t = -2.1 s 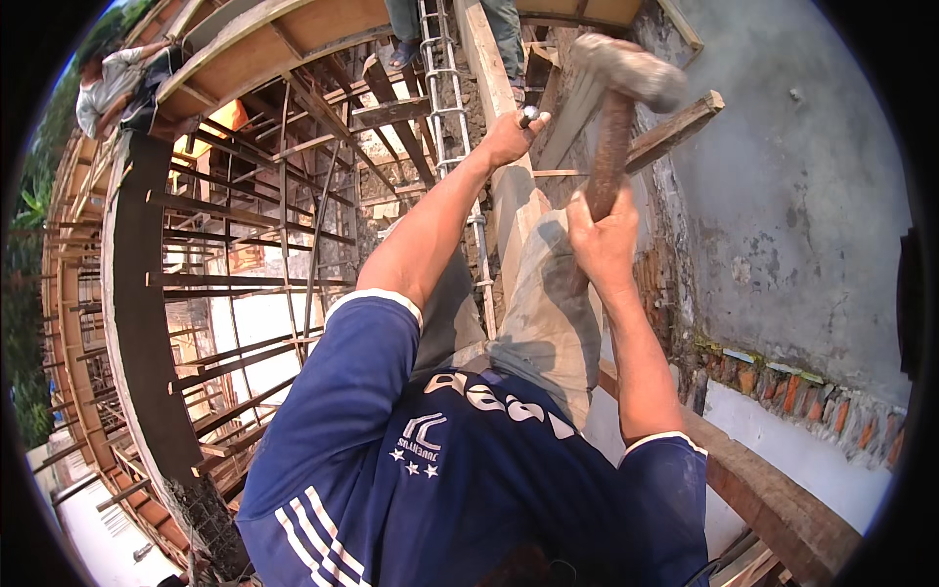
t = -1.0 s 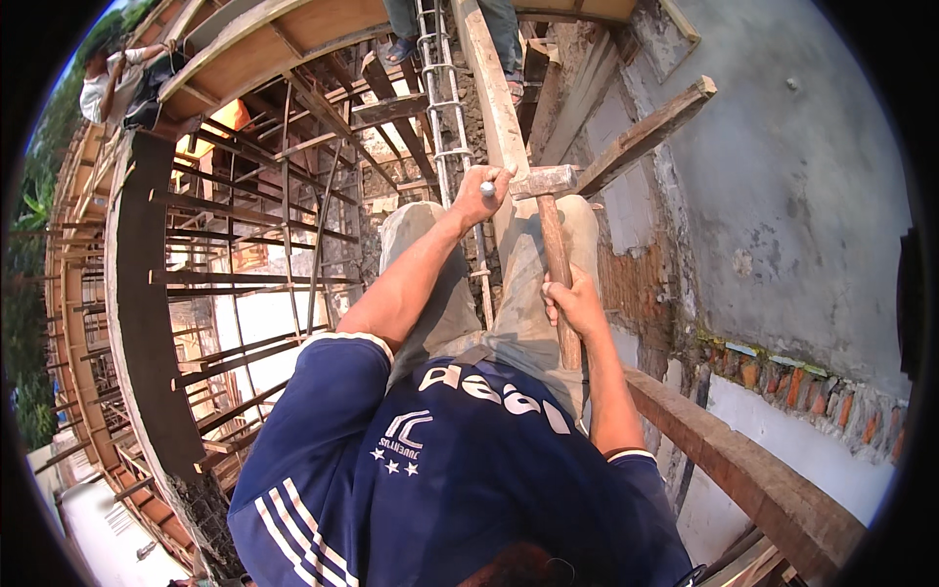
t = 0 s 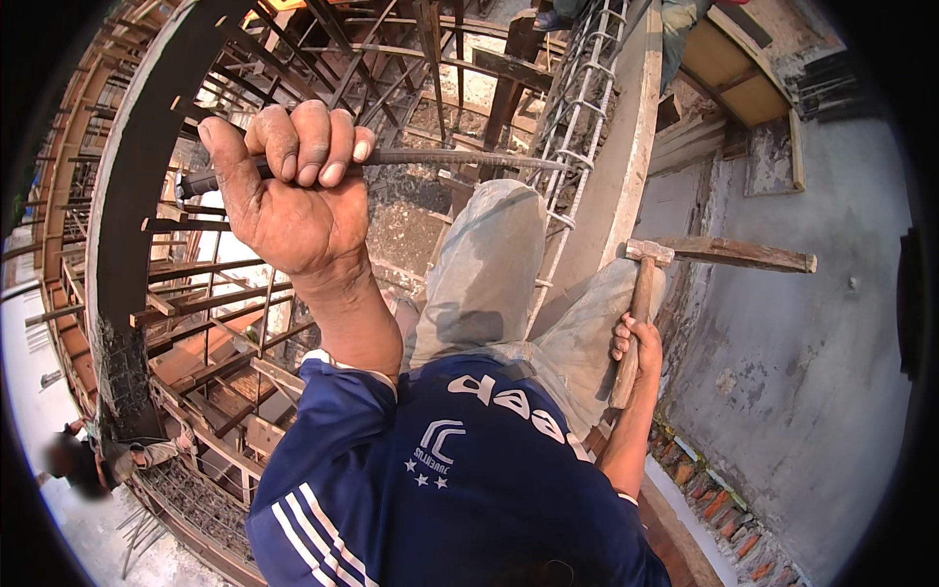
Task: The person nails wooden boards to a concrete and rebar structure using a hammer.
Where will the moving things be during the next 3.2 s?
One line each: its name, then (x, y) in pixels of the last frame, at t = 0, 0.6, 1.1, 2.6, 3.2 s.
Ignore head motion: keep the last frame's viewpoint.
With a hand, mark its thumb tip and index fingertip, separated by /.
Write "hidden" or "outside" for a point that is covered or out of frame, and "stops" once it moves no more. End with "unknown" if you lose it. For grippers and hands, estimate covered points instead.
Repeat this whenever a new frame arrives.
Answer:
sledgehammer with wooden handle: (643, 298) (643, 293) (635, 286) (635, 285) (653, 275)
long steel chisel: (367, 157) (487, 127) (482, 127) (594, 61) (578, 101)
left hand: (206, 136)/(287, 177) (478, 92)/(486, 116) (470, 89)/(483, 114) (621, 53)/(618, 69) (613, 107)/(590, 119)

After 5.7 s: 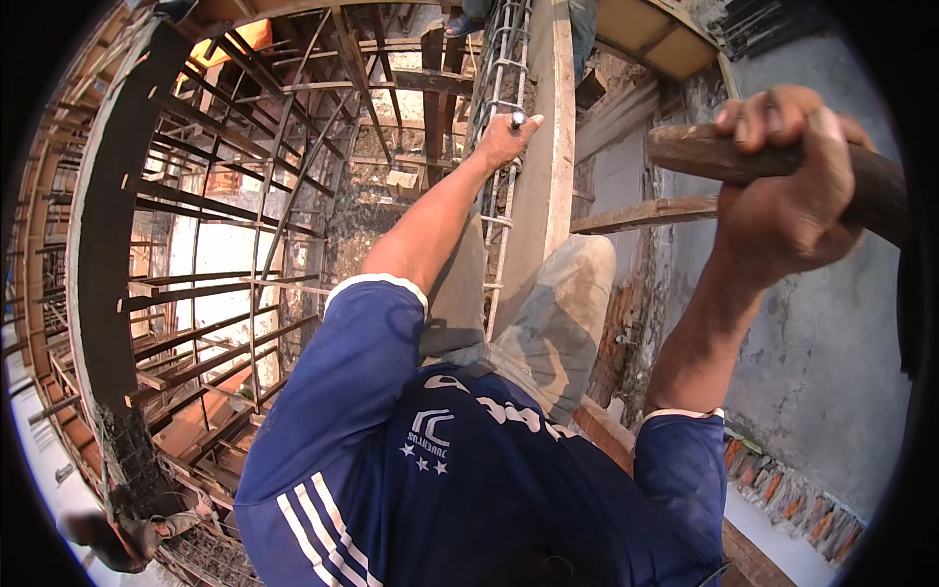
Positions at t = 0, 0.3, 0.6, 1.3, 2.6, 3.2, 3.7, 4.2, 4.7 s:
sledgehammer with wooden handle: (858, 183) (574, 242) (582, 294) (570, 280) (840, 280) (755, 149) (582, 191) (725, 145) (822, 168)
long steel chisel: (515, 123) (503, 121) (499, 75) (501, 97) (524, 118) (503, 118) (521, 123) stops
left hand: (540, 121)/(525, 138) (532, 119)/(514, 130) (516, 52)/(510, 78) (522, 56)/(516, 78) (550, 118)/(524, 132) (535, 129)/(504, 129) (542, 135)/(519, 135) (546, 141)/(526, 143) (548, 140)/(519, 141)
right hand: (829, 121)/(802, 97) (566, 301)/(569, 299) (565, 339)/(563, 340) (558, 321)/(558, 323) (897, 288)/(891, 261) (717, 175)/(717, 158) (577, 203)/(585, 192) (625, 159)/(641, 154) (822, 134)/(817, 124)

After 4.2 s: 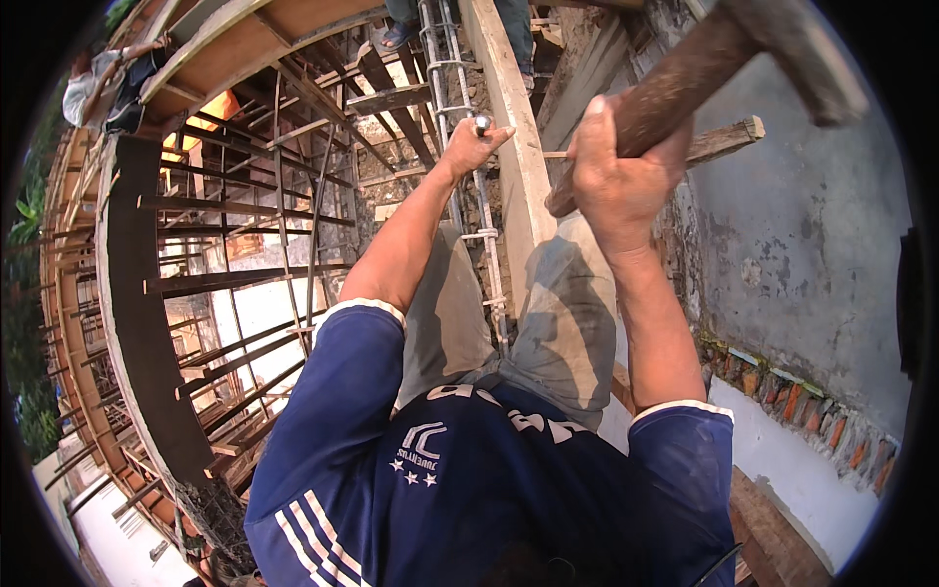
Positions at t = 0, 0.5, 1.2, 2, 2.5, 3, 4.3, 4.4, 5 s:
sledgehammer with wooden handle: (690, 81) (820, 85) (594, 270) (586, 253) (584, 252) (587, 252) (658, 271) (662, 270) (524, 225)
long steel chisel: (480, 128) (479, 130) (470, 118) (468, 124) (413, 151) (439, 160) (461, 171) (454, 153) (463, 165)
left hand: (510, 134)/(490, 143) (511, 132)/(482, 145) (482, 52)/(472, 79) (492, 99)/(481, 128) outside/(319, 82) (470, 110)/(463, 153) (485, 150)/(475, 170) (477, 136)/(468, 155) (484, 159)/(478, 162)
right hand: (573, 143)/(592, 127) (801, 29)/(790, 15) (578, 294)/(582, 289) (574, 274)/(574, 274) (572, 267)/(573, 267) (576, 263)/(574, 264) (614, 319)/(622, 301) (619, 321)/(628, 298) (530, 259)/(544, 242)

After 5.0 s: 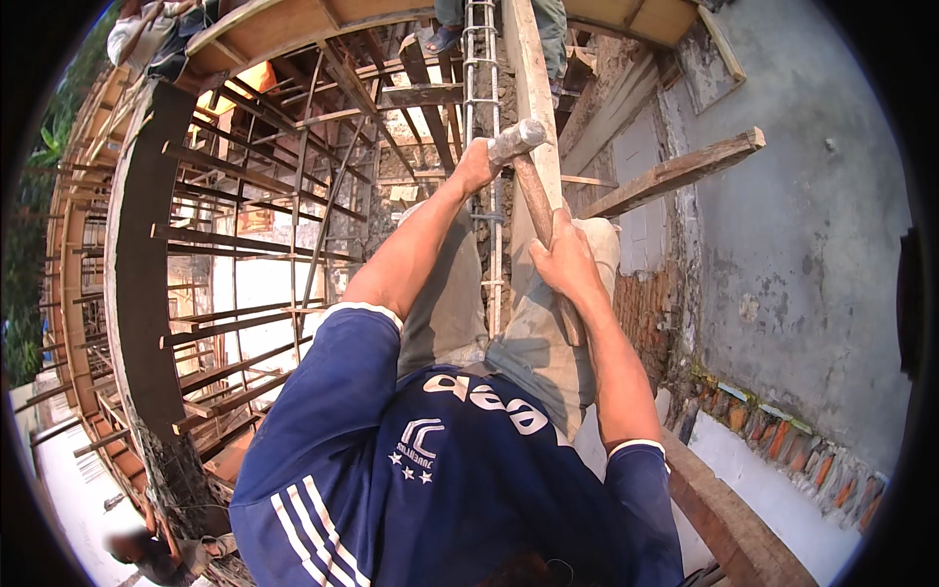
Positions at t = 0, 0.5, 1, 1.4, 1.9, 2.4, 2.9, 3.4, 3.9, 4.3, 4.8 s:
sledgehammer with wooden handle: (540, 205) (789, 169) (580, 246) (578, 242) (605, 216) (551, 214) (754, 170) (593, 277) (598, 274) (594, 270) (590, 274)
long steel chisel: (491, 153) (505, 147) (499, 233) (479, 180) (489, 147) (502, 157) (513, 165) (509, 227) (512, 161) (472, 134) (477, 162)
left hand: (512, 149)/(506, 153) (527, 142)/(510, 159) (522, 219)/(505, 221) (501, 163)/(492, 185) (518, 141)/(500, 162) (532, 168)/(531, 166) (536, 161)/(512, 178) (532, 228)/(510, 227) (531, 145)/(510, 168) (500, 120)/(485, 149) (498, 153)/(495, 172)
right hand: (541, 238)/(556, 225) (726, 116)/(739, 110) (565, 273)/(569, 267) (563, 264)/(565, 266) (583, 251)/(587, 246) (557, 256)/(568, 242) (631, 172)/(657, 163) (577, 307)/(582, 304) (585, 295)/(587, 293) (580, 291)/(581, 291) (576, 291)/(579, 291)

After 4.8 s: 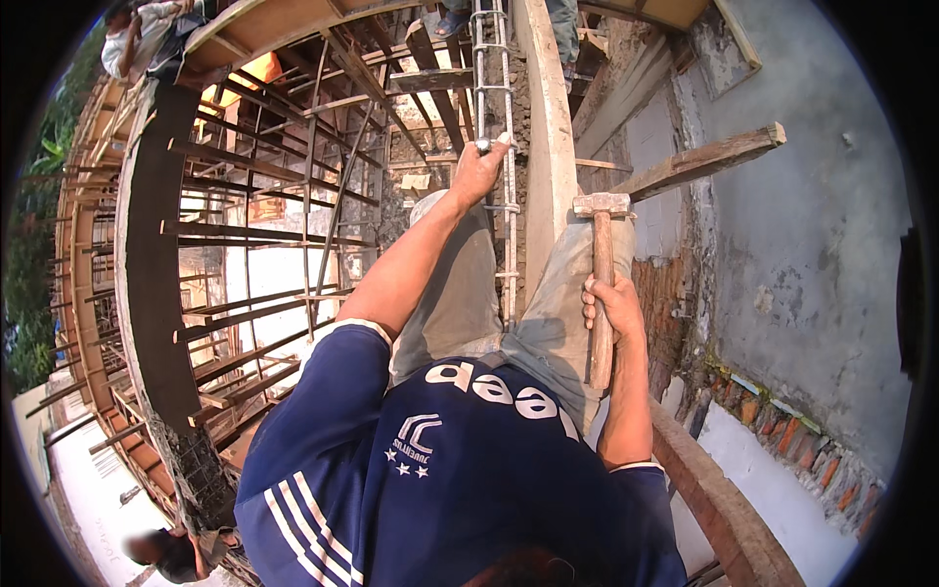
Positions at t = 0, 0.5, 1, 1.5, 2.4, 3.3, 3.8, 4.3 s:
sledgehammer with wooden handle: (603, 264) (627, 247) (811, 312) (849, 354) (649, 171) (596, 218) (664, 208) (715, 152)
long steel chisel: (483, 150) (505, 131) (504, 121) (493, 136) (508, 126) (477, 107) (475, 115) (487, 116)
left hand: (505, 140)/(502, 159) (535, 125)/(514, 140) (529, 116)/(513, 125) (520, 135)/(503, 142) (527, 131)/(522, 135) (502, 99)/(498, 120) (489, 95)/(488, 118) (504, 100)/(502, 115)
right hand: (589, 282)/(592, 281) (594, 294)/(601, 280) (701, 313)/(736, 275) (744, 301)/(783, 268) (585, 202)/(609, 185) (572, 260)/(580, 252) (620, 262)/(632, 249) (640, 226)/(655, 205)

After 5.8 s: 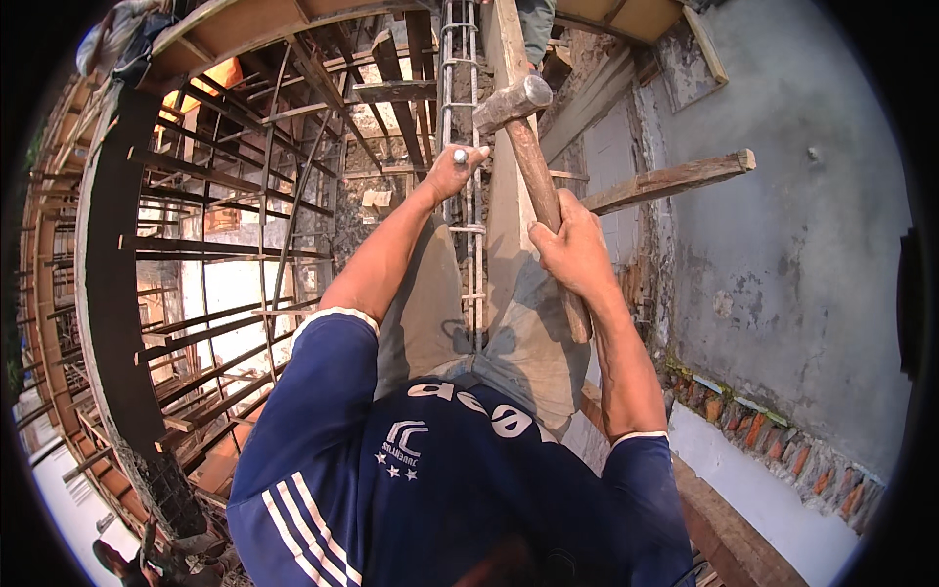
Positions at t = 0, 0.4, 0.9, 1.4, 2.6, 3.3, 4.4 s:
sledgehammer with wooden handle: (537, 176) (526, 184) (554, 152) (578, 293) (572, 268) (607, 238) (527, 218)
long steel chisel: (459, 160) (477, 147) (460, 154) (449, 177) (453, 156) (447, 154) hidden
left hand: (487, 152)/(473, 167) (498, 148)/(485, 159) (487, 148)/(478, 158) (458, 153)/(454, 170) (480, 140)/(469, 151) (468, 142)/(467, 160) (511, 183)/(512, 169)
right hand: (539, 223)/(548, 209) (528, 230)/(548, 213) (536, 203)/(557, 183) (563, 312)/(566, 308) (560, 289)/(564, 287) (576, 300)/(584, 282) (534, 259)/(548, 246)

